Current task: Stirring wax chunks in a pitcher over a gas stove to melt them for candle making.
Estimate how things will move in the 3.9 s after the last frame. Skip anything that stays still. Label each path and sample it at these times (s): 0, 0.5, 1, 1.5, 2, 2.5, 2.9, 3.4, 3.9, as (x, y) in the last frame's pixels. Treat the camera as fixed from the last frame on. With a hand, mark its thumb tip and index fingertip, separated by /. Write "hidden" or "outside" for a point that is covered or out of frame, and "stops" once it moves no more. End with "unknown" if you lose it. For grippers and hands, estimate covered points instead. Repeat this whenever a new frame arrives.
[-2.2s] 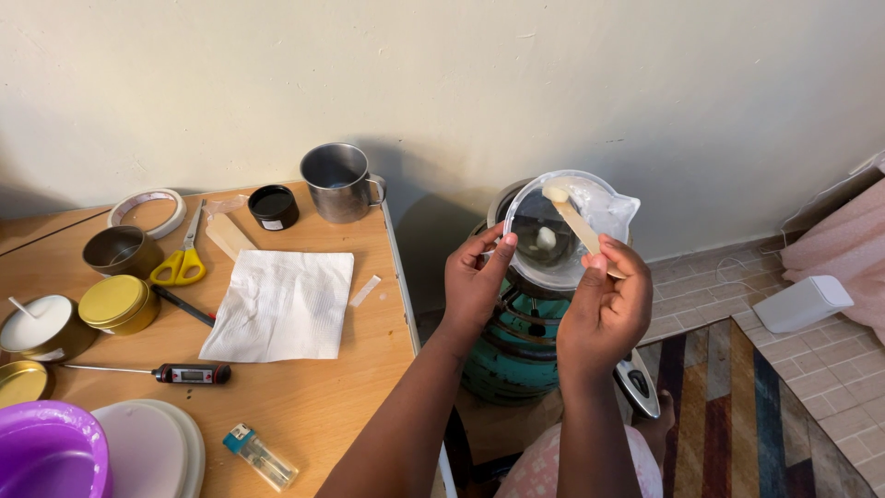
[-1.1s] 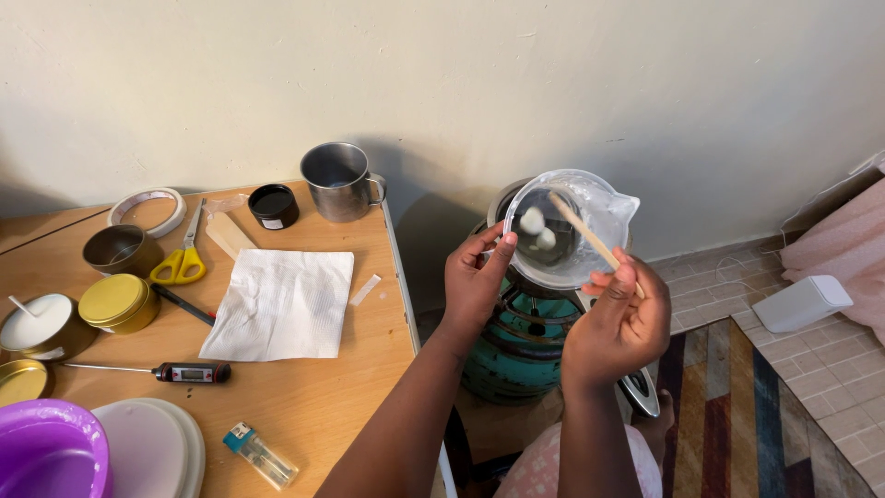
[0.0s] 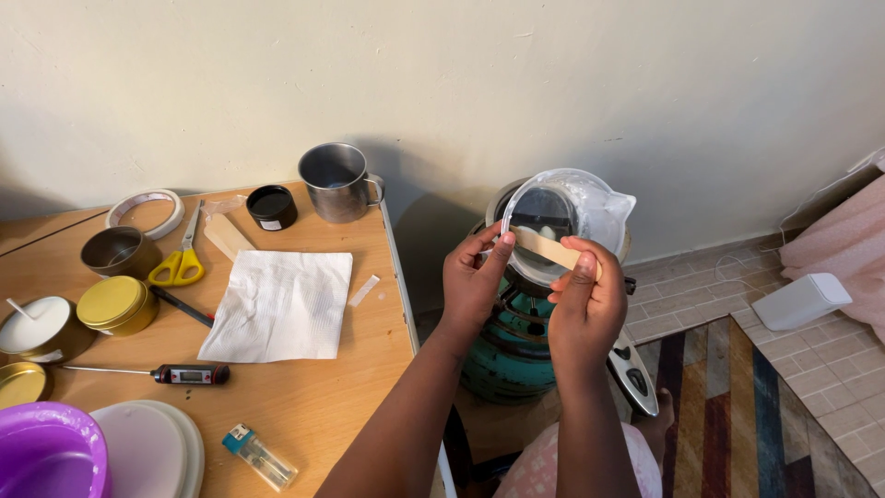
flat wooden stirring stick: (557, 253) (568, 258) (581, 247) (574, 233) (561, 247) (564, 259) (569, 253) (579, 259) (574, 235)
right hand: (591, 258)/(570, 240) (605, 258)/(583, 248) (590, 259)/(587, 253) (578, 260)/(573, 245) (579, 269)/(575, 249) (608, 264)/(594, 252) (623, 268)/(611, 247) (611, 259)/(595, 249) (586, 259)/(578, 253)

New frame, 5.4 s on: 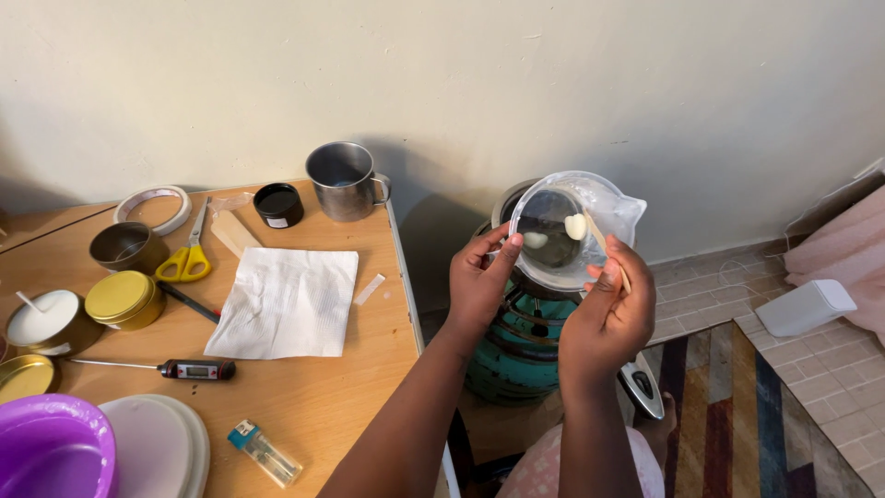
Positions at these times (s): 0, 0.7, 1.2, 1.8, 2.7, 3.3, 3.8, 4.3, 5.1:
flat wooden stirring stick: (604, 246) (576, 262) (587, 242) (575, 259) (586, 245) (574, 259) (576, 259) (592, 262) (563, 244)
right hand: (620, 266)/(613, 252) (616, 268)/(604, 258) (616, 269)/(614, 253) (610, 265)/(595, 252) (593, 262)/(598, 254) (591, 272)/(594, 263) (623, 266)/(602, 254) (599, 260)/(596, 260) (578, 271)/(576, 244)

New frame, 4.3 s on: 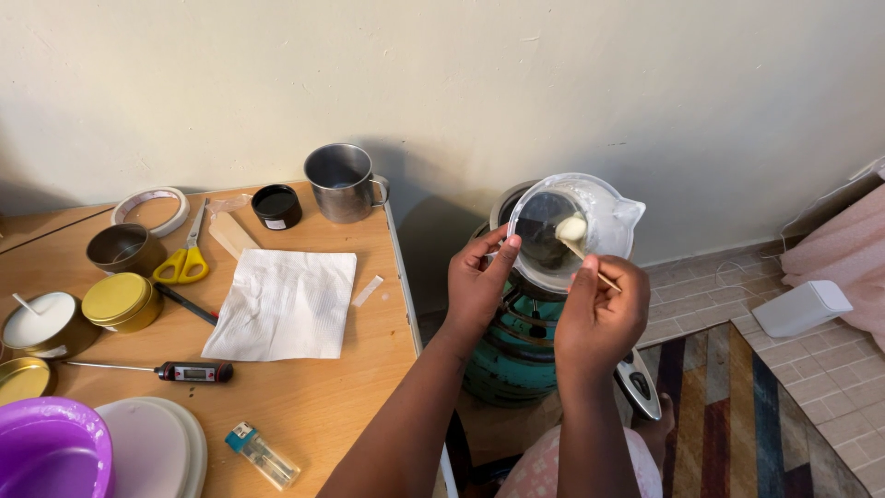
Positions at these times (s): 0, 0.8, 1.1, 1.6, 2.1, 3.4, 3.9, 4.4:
flat wooden stirring stick: (589, 263) (561, 246) (584, 255) (582, 240) (558, 254) (586, 251) (574, 250) (567, 250)
right hand: (596, 261)/(593, 261) (576, 272)/(573, 246) (601, 269)/(605, 257) (594, 267)/(605, 244) (582, 265)/(569, 247) (587, 266)/(588, 257) (584, 263)/(585, 254) (603, 263)/(596, 245)

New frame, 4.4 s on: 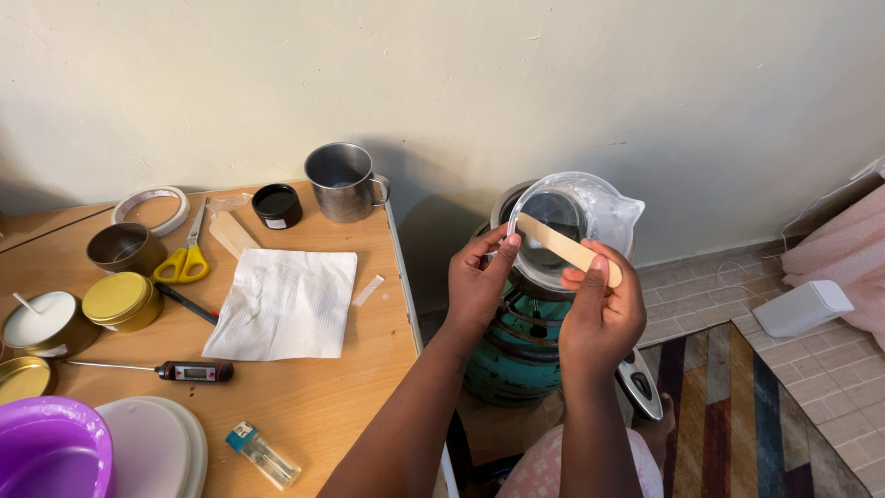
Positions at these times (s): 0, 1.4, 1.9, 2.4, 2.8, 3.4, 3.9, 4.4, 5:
flat wooden stirring stick: (568, 249) (586, 249) (567, 247) (580, 259) (589, 256) (587, 264) (566, 261) (587, 255) (579, 240)
right hand: (604, 262)/(597, 245) (594, 269)/(599, 259) (579, 265)/(583, 250) (624, 270)/(619, 261) (629, 270)/(617, 257) (635, 277)/(623, 265) (596, 265)/(596, 240) (597, 266)/(591, 255) (582, 266)/(583, 246)

